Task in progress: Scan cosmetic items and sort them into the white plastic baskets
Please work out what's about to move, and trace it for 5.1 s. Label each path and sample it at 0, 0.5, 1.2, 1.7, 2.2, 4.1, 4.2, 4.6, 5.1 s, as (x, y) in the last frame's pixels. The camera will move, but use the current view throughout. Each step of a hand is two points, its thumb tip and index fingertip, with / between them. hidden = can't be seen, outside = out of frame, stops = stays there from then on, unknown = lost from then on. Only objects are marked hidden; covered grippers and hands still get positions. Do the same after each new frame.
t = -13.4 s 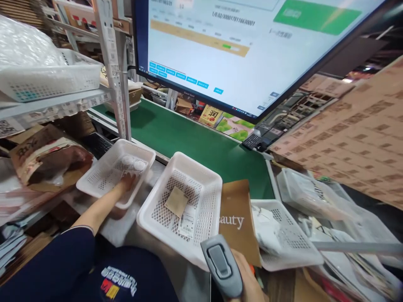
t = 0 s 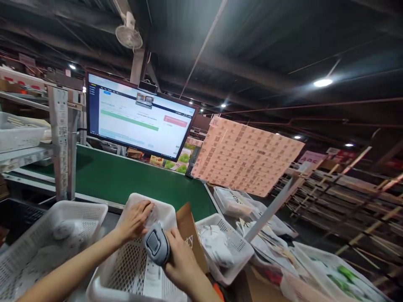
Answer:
gray handheld barcode scanner: (157, 245) (165, 258) (173, 240) (157, 238) (165, 249) (168, 249) (168, 258) (165, 253) (161, 233)
round white cosmetic jar: (150, 215) (142, 216) (152, 214) (151, 212) (145, 208) (148, 235) stops
round white cosmetic jar: (64, 230) (64, 230) (64, 230) (64, 230) (64, 230) (102, 205) (98, 210) (87, 223) (120, 226)
left hand: (145, 225)/(153, 205) (143, 230)/(145, 204) (147, 224)/(154, 203) (150, 218)/(151, 195) (145, 222)/(144, 195) (104, 206)/(100, 195) (101, 210)/(101, 199) (96, 223)/(92, 208) (127, 233)/(125, 205)
right hand: (167, 262)/(161, 245) (173, 276)/(168, 261) (177, 254)/(175, 244) (162, 254)/(161, 241) (168, 268)/(164, 259) (171, 265)/(170, 257) (173, 272)/(173, 265) (170, 265)/(169, 258) (160, 247)/(162, 241)

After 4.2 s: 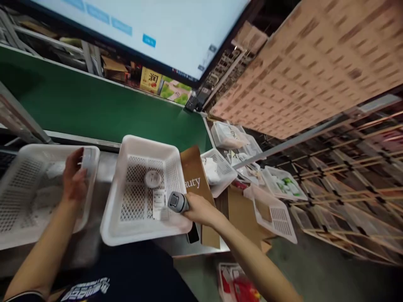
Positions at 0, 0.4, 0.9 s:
gray handheld barcode scanner: (178, 202) (174, 199) (169, 184)
round white cosmetic jar: (87, 160) (84, 180) (124, 186)
left hand: (88, 168)/(81, 151) (83, 190)/(71, 167) (130, 195)/(118, 168)
right hand: (184, 214)/(182, 206) (180, 209)/(178, 202) (169, 197)/(170, 190)

